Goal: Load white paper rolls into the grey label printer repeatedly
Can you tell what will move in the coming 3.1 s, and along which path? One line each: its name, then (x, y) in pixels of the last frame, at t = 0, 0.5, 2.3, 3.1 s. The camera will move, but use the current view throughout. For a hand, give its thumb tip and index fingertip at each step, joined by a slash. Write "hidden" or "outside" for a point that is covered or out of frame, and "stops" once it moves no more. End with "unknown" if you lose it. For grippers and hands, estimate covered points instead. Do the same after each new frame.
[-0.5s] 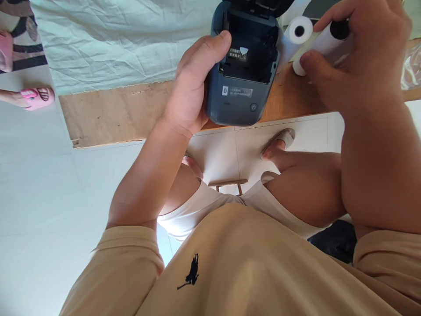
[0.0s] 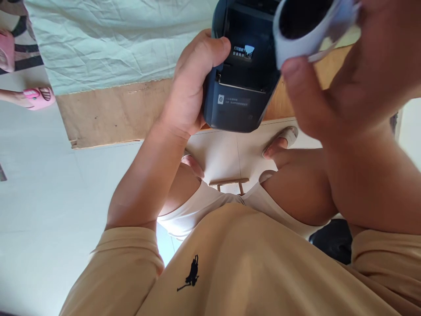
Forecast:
grey label printer: (241, 68) (239, 73) (246, 58) (246, 62)
white paper roll with wide black core: (289, 47) (242, 56) (242, 96) (242, 94)
left hand: (228, 33)/(225, 60) (225, 36)/(223, 56) (243, 56)/(237, 46) (243, 59)/(245, 42)

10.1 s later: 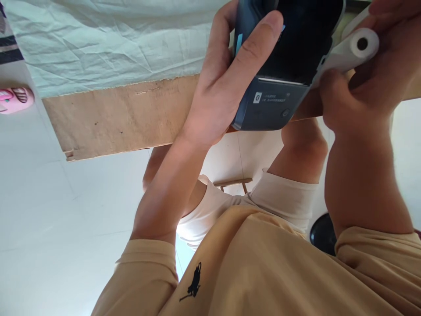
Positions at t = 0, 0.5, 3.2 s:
grey label printer: (282, 63) (283, 61) (292, 55)
white paper roll with narrow core: (349, 53) (348, 47) (288, 97)
left hand: (262, 21)/(280, 19) (267, 17)/(271, 13) (292, 49)/outside
right hand: (346, 70)/(370, 13) (341, 67)/(363, 8) (338, 29)/outside

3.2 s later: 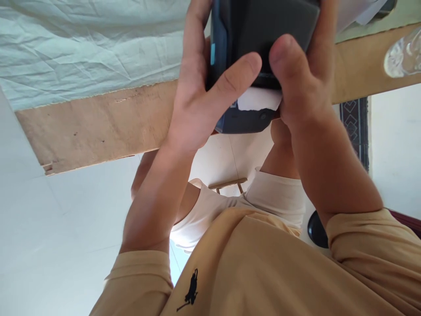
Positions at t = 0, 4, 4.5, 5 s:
grey label printer: (258, 60) (245, 65) (244, 65) (240, 70)
white paper roll with narrow core: (259, 99) (302, 47) stops
white paper roll with wide black core: (355, 12) (355, 12) (355, 12) (340, 28)
left hand: (254, 55)/outside (220, 28)/(224, 6) (223, 25)/(235, 12) (220, 37)/(248, 19)

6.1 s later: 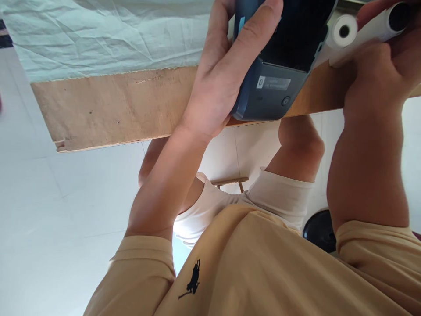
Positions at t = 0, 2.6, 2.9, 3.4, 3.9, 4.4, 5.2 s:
grey label printer: (282, 54) (284, 40) (293, 41) (294, 40) (292, 45) (289, 50) (289, 48)
left hand: (268, 8)/outside (270, 72)/(290, 7) (273, 75)/outside (310, 34)/(295, 21) (285, 26)/(285, 19) (264, 33)/(309, 6) (289, 31)/(286, 22)

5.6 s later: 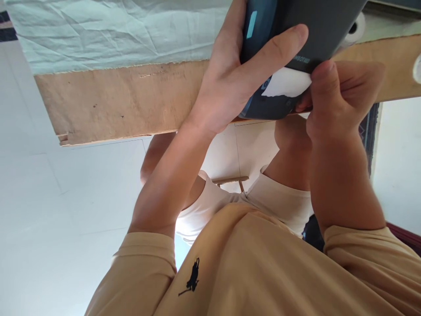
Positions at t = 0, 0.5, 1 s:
left hand: (291, 26)/(296, 16) (298, 28)/(298, 21) (297, 28)/(290, 22)

